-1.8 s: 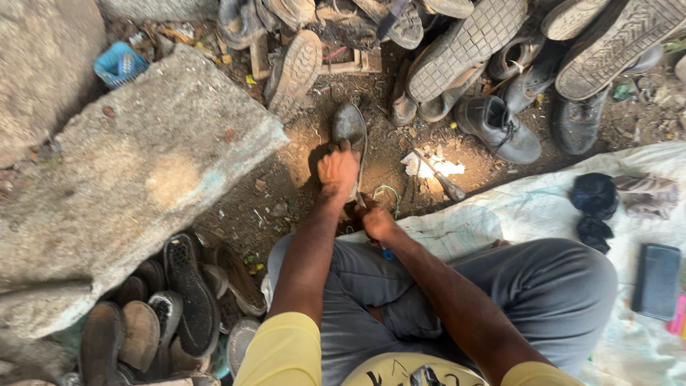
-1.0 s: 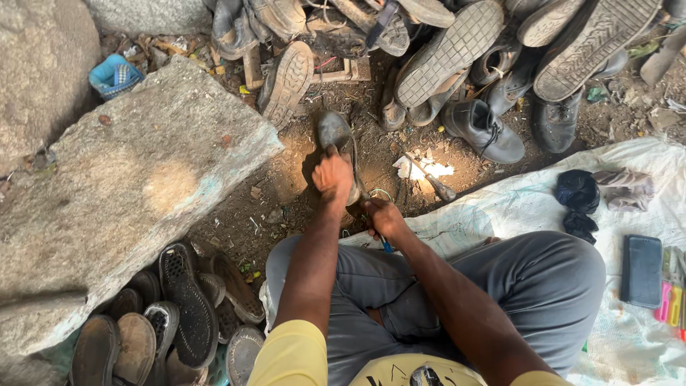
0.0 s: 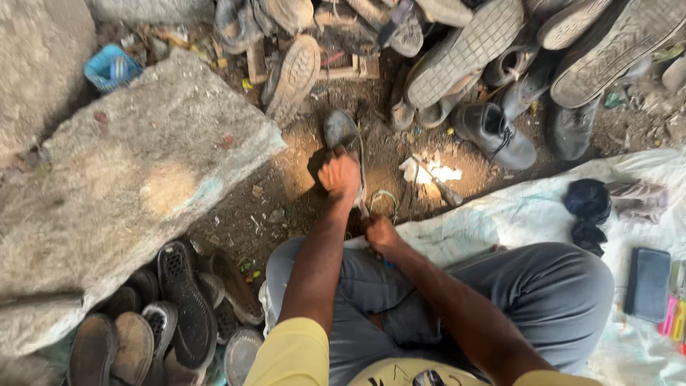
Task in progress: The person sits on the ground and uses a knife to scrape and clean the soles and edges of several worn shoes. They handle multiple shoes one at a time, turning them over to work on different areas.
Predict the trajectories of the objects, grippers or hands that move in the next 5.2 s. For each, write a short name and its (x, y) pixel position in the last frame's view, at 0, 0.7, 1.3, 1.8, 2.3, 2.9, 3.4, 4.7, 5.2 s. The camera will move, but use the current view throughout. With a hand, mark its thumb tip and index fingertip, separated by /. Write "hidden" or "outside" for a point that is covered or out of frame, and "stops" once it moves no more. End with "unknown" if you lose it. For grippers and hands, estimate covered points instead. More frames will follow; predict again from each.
blue-handled knife: (367, 217) (361, 228) (381, 210) (386, 215) (379, 219) (375, 210) (390, 189) (379, 211) (378, 214)
worn gray shoe with loose sole: (344, 157) (346, 160) (338, 174) (341, 169) (339, 171) (339, 167) (358, 197) stops
left hand: (353, 152)/(344, 161) (354, 150)/(339, 153) (366, 192)/(335, 196) (378, 206)/(372, 173) (378, 200)/(371, 177) (384, 188)/(371, 165) (385, 174)/(370, 170) (367, 163)/(363, 162) (364, 159)/(355, 164)
right hand: (367, 232)/(367, 230) (358, 242)/(356, 232) (382, 212)/(377, 219) (381, 214)/(386, 228) (374, 213)/(372, 226) (369, 212)/(369, 227) (390, 195)/(394, 211) (377, 221)/(381, 229) (374, 227)/(373, 232)

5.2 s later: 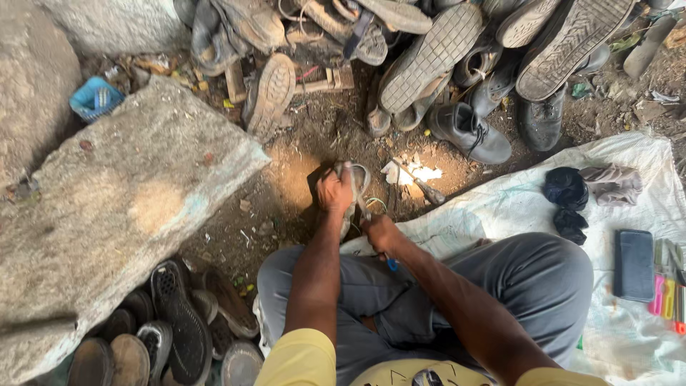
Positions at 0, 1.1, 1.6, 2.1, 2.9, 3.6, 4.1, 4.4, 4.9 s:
blue-handled knife: (368, 217) (359, 209) (356, 190) (362, 206) (357, 235) (353, 230) (359, 226) (373, 209) (373, 210)
worn gray shoe with loose sole: (345, 197) (336, 196) (337, 184) (337, 183) (337, 183) (336, 178) (338, 176) (328, 179) (327, 179)
left hand: (347, 164)/(340, 170) (313, 156)/(320, 162) (334, 157)/(315, 136) (329, 153)/(318, 136) (330, 155)/(314, 138) (326, 153)/(306, 138) (320, 150)/(293, 140) (363, 201)/(353, 184) (357, 192)/(346, 181)
right hand: (364, 229)/(364, 235) (361, 207)/(359, 207) (356, 195)/(357, 193) (358, 209)/(366, 223) (353, 239)/(363, 253) (346, 230)/(354, 249) (352, 224)/(355, 235) (370, 213)/(373, 216) (371, 216)/(372, 215)

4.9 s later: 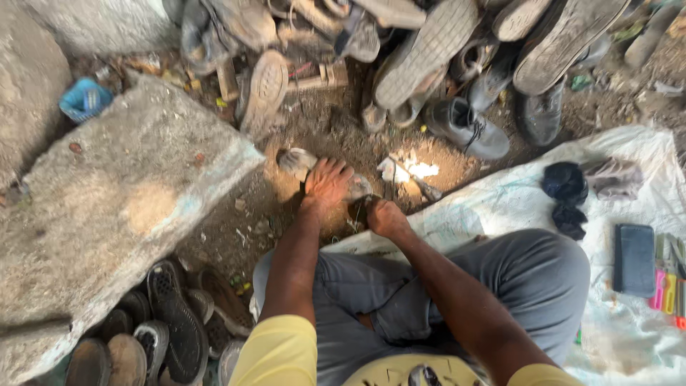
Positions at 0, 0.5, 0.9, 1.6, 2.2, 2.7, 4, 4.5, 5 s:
blue-handled knife: (372, 204) (363, 216) (368, 184) (360, 205) (365, 180) (347, 212) (370, 169) (658, 98) (477, 141)
worn gray shoe with loose sole: (325, 174) (323, 173) (322, 181) (322, 181) (321, 180) (322, 178) (318, 179) (327, 180) (301, 184)
worn gray shoe upper: hidden hidden hidden hidden hidden hidden (319, 163) (649, 8) hidden
left hand: (355, 186)/(344, 175) (351, 174)/(345, 171) (344, 164)/(326, 161) (342, 157)/(335, 148) (342, 150)/(333, 145) (340, 144)/(332, 145) (323, 138)/(324, 140) (318, 192)/(298, 181) (306, 219)/(278, 201)
right hand: (369, 209)/(371, 209) (364, 226)/(364, 223) (368, 187)/(371, 193) (357, 210)/(354, 216) (364, 182)/(367, 189) (350, 220)/(356, 228) (350, 184)/(362, 167) (542, 142)/(550, 138) (455, 155)/(461, 142)

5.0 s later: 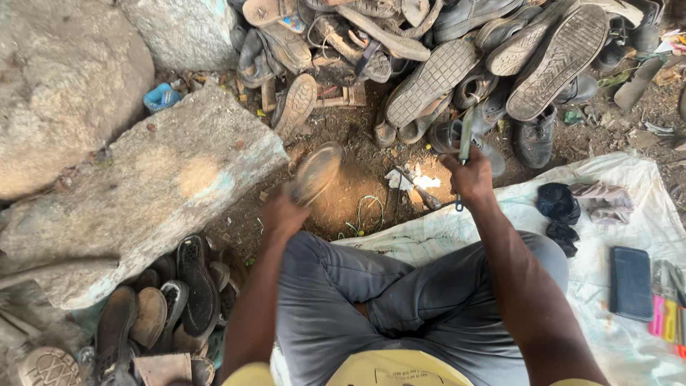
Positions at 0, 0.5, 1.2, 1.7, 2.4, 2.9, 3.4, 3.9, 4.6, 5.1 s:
blue-handled knife: (465, 150) (459, 145) (482, 127) (450, 138) (421, 189) (417, 187) (405, 188) (400, 181) stops
worn gray shoe with loose sole: (311, 179) (76, 375) hidden hidden hidden hidden hidden hidden hidden hidden
brown strapped sandal with grid sole: (432, 83) (432, 83) (433, 83) (378, 143) (352, 157) (339, 161) (339, 158) (341, 165) (339, 166) (337, 144)
left hand: (312, 209)/(291, 192) (160, 382)/outside (420, 128)/(398, 92) (354, 160)/(373, 162) (322, 177)/(338, 177) (327, 181)/(324, 184) (364, 171)/(337, 139) (369, 175)/(345, 143) (363, 176)/(349, 153) (356, 154)/(353, 124)
right hand: (445, 161)/(452, 151) (438, 150)/(449, 141) (463, 134)/(467, 129) (437, 148)/(438, 145) (429, 195)/(434, 185) (421, 195)/(421, 189) (403, 192)/(404, 192) (397, 185)/(399, 184) (398, 191)/(401, 193) (400, 199)/(400, 197)

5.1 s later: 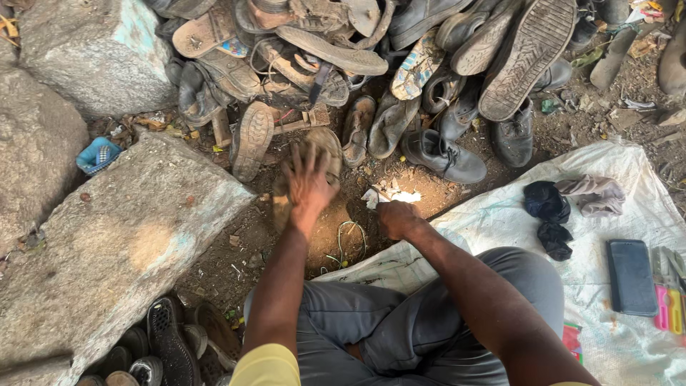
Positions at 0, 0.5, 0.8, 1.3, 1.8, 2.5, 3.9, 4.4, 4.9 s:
blue-handled knife: (382, 204) (384, 203) (386, 202) (388, 201) (372, 223) (357, 220) (375, 212) (380, 210) (372, 202)
black lace-up shoe: (446, 157) (446, 157) (442, 148) (329, 203) (334, 197) (346, 195) stops
left hand: (330, 183)/(322, 152) (430, 152)/(439, 143) (416, 159)/(413, 155) (328, 227)/(321, 217) (331, 221)/(318, 205) (338, 221)/(334, 211) (345, 203)/(336, 191) (348, 204)/(332, 180) (350, 203)/(334, 182)
right hand: (384, 223)/(383, 219) (388, 239)/(380, 230) (392, 242)/(379, 234) (394, 231)/(397, 232) (363, 237)/(363, 231) (364, 232)/(364, 225) (383, 220)/(381, 225) (387, 212)/(383, 215) (379, 204)/(376, 204)

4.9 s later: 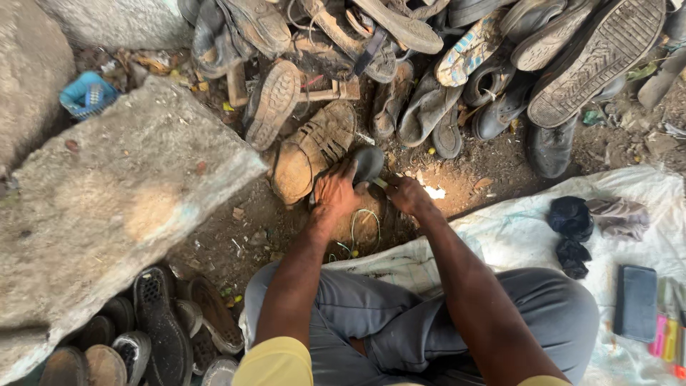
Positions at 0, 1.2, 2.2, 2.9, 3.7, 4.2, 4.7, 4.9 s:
blue-handled knife: (384, 184) (367, 200) (361, 219) (373, 219) (373, 230) (368, 229) (364, 229) (366, 236)
left hand: (365, 185)/(350, 158) (377, 159)/(356, 167) (376, 151)/(356, 163) (358, 173)/(340, 159) (378, 175)/(372, 175) (381, 174)/(373, 174) stops
right hand: (392, 188)/(388, 188) (365, 213)/(363, 208) (358, 225)/(357, 219) (383, 221)/(384, 226) (376, 236)/(376, 229) (368, 239)/(367, 240) (359, 230)/(362, 233) (362, 244)/(364, 242)

